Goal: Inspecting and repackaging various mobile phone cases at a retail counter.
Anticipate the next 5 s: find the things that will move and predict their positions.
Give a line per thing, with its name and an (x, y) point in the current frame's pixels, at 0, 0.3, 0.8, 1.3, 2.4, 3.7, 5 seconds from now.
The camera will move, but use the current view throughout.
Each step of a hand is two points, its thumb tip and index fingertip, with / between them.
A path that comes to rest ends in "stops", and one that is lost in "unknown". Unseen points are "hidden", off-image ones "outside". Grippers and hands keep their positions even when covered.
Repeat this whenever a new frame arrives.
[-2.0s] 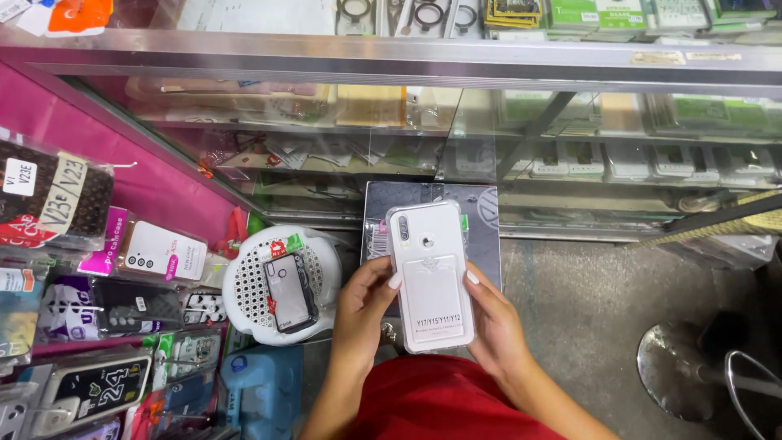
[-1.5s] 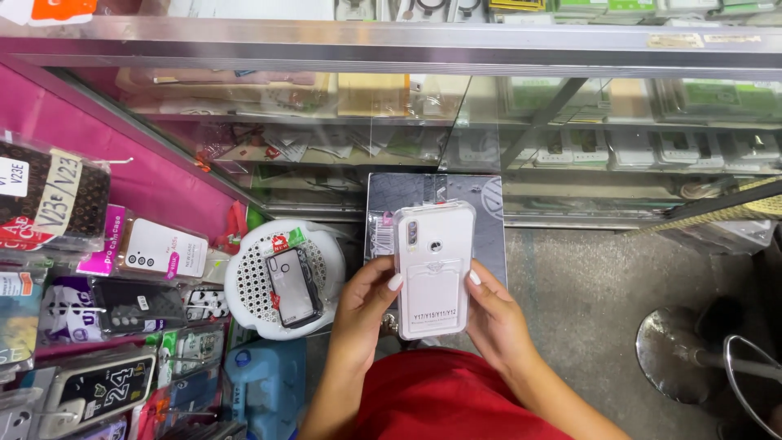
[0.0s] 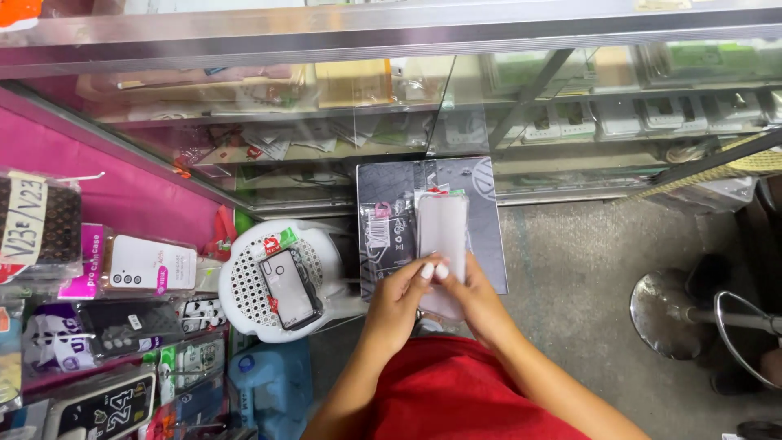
clear phone case with card pocket: (442, 251) (480, 250) (475, 258) (459, 253) (425, 311) (419, 335) (377, 257)
clear plastic sleeve with red tab: (386, 242) (389, 251) (387, 250) (368, 243) (185, 212) (251, 206) (357, 238)
left hand: (429, 270)/(439, 256) (385, 259)/(378, 246) (381, 275)/(357, 268) (364, 257)/(358, 253) (296, 279)/(254, 200) (337, 283)/(324, 200) (423, 299)/(386, 233)
right hand: (442, 271)/(440, 249) (488, 248)/(479, 245) (481, 255)/(477, 251) (471, 260)/(464, 247) (438, 307)/(426, 279) (430, 326)/(409, 313) (439, 281)/(408, 274)

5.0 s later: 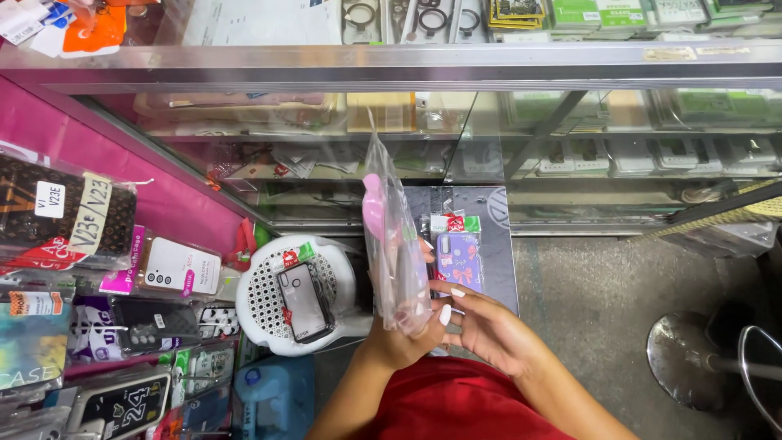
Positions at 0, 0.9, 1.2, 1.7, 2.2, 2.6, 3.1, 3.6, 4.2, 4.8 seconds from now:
clear phone case with card pocket: (401, 266) (429, 304) (429, 309) (444, 293) (460, 292) (460, 293) (395, 242) (419, 251) (448, 238) (453, 217)
clear plastic sleeve with red tab: (393, 238) (429, 304) (427, 321) (449, 289) (463, 292) (462, 289) (382, 230) (418, 248) (448, 238) (454, 203)
left hand: (442, 310)/(410, 245) (463, 324)/(434, 257) (470, 349)/(413, 252) (473, 330)/(425, 253) (478, 332)/(433, 255) (478, 332)/(434, 258) (425, 289)/(423, 251) (404, 275)/(405, 247) (428, 301)/(425, 274) (421, 277)/(395, 238)
right hand: (457, 295)/(427, 287) (450, 309)/(438, 269) (446, 303)/(441, 268) (465, 295)/(449, 269) (478, 293)/(460, 270) (483, 290)/(462, 259) (459, 290)/(469, 250) (451, 314)/(452, 262) (508, 336)/(465, 270) (474, 275)/(500, 229)

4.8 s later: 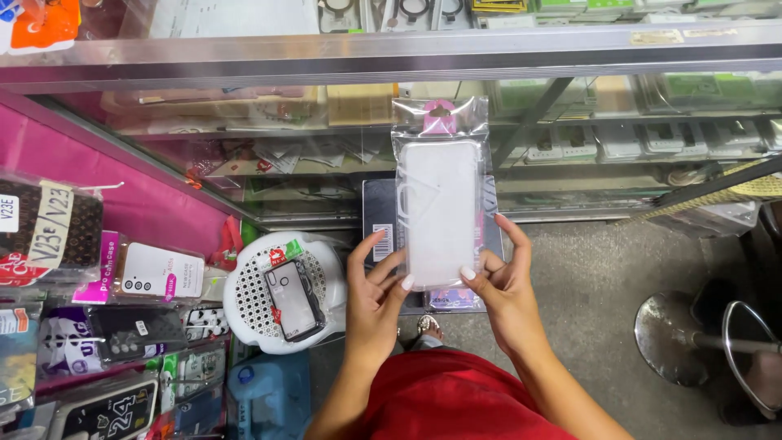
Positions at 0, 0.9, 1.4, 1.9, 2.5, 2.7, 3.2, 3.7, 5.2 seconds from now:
clear phone case with card pocket: (441, 214) (417, 220) (442, 233) (464, 222) (451, 265) stops
clear plastic sleeve with red tab: (441, 199) (415, 207) (443, 219) (463, 211) (450, 256) stops
black-edged clear phone case: (292, 299) (292, 299) (292, 299) (292, 299) (292, 299) (292, 299) (292, 299) (293, 304) (418, 282)
clear plastic sleeve with red tab: (290, 291) (290, 291) (290, 291) (290, 291) (290, 291) (290, 291) (290, 291) (290, 297) (417, 266)
white foam insert: (292, 301) (292, 301) (292, 301) (292, 301) (292, 301) (292, 301) (292, 301) (293, 306) (418, 283)
left hand: (410, 277)/(382, 236) (403, 275)/(407, 254) (430, 282)/(416, 240) (441, 251)/(432, 227) (424, 258)/(413, 257) (424, 259)/(425, 257) (267, 313)/(263, 307) (278, 335)/(275, 328) (376, 292)/(377, 295)
right hand: (464, 272)/(490, 224) (476, 260)/(459, 247) (473, 266)/(462, 248) (490, 246)/(496, 219) (475, 258)/(471, 255) (468, 261)/(467, 254) (362, 262)/(361, 242) (313, 296)/(314, 296) (460, 298)/(452, 291)

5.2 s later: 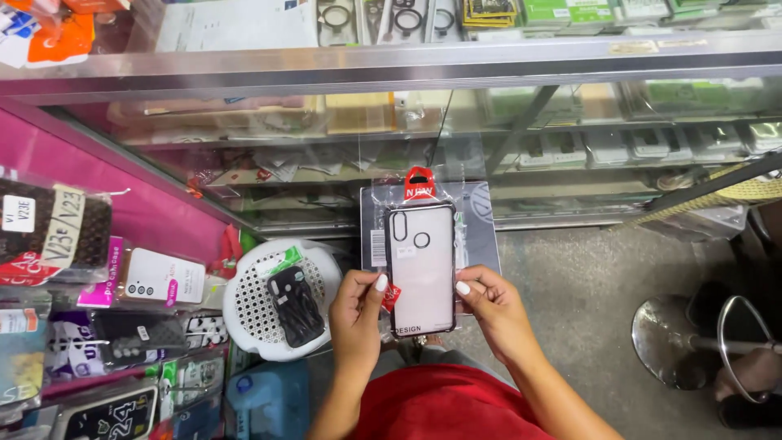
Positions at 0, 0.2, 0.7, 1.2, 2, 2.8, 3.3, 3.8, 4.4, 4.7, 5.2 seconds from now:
black-edged clear phone case: (422, 269) (436, 265) (422, 261) (414, 257) (393, 249) (398, 250) (412, 267) (408, 285) (421, 280) (456, 250) (499, 231)
clear plastic sleeve with red tab: (420, 254) (437, 249) (416, 245) (410, 241) (389, 236) (386, 236) (398, 249) (318, 235) (350, 220) (224, 222) (383, 273)
white foam insert: (422, 270) (436, 267) (422, 261) (414, 257) (394, 249) (399, 249) (412, 266) (409, 285) (421, 280) (457, 250) (500, 231)
left hand: (381, 280)/(382, 284) (397, 276)/(398, 277) (392, 268)/(418, 252) (376, 260)/(427, 248) (375, 257)/(385, 234) (393, 279)/(372, 246) (434, 302)/(423, 233) (334, 277)/(285, 209) (351, 249)/(347, 234) (220, 240)/(224, 235) (372, 289)/(361, 269)
right hand: (462, 286)/(454, 281) (477, 283)/(469, 276) (457, 324)/(447, 297) (476, 308)/(477, 288) (483, 327)/(489, 326) (462, 304)/(459, 298) (464, 303)/(458, 303) (462, 309)/(464, 309) (465, 303)/(463, 293) (490, 287)/(486, 278) (503, 286)/(508, 255)

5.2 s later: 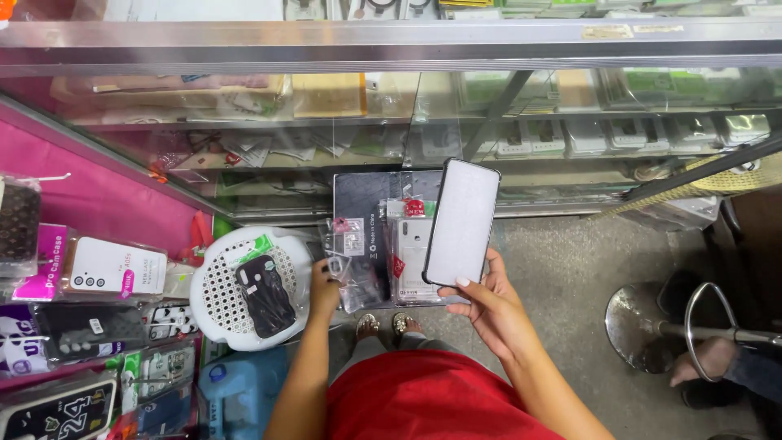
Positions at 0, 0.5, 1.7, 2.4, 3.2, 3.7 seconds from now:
black-edged clear phone case: (462, 224) (431, 249) (416, 266) (435, 250) (427, 255) (418, 267)
clear plastic sleeve with red tab: (352, 263) (372, 249) (372, 249) (372, 249) hidden hidden
white foam insert: (462, 224) (431, 249) (415, 267) (327, 262) (371, 264) (418, 268)
left hand: (343, 279)/(332, 258) (359, 237)/(347, 204) (407, 255)/(379, 217) (301, 249)/(268, 210) (339, 254)/(310, 216) (396, 259)/(374, 225)
right hand: (464, 280)/(471, 248) (439, 302)/(448, 262) (452, 274)/(427, 258) (474, 256)/(438, 255) (465, 265)/(431, 263) (462, 274)/(427, 266)

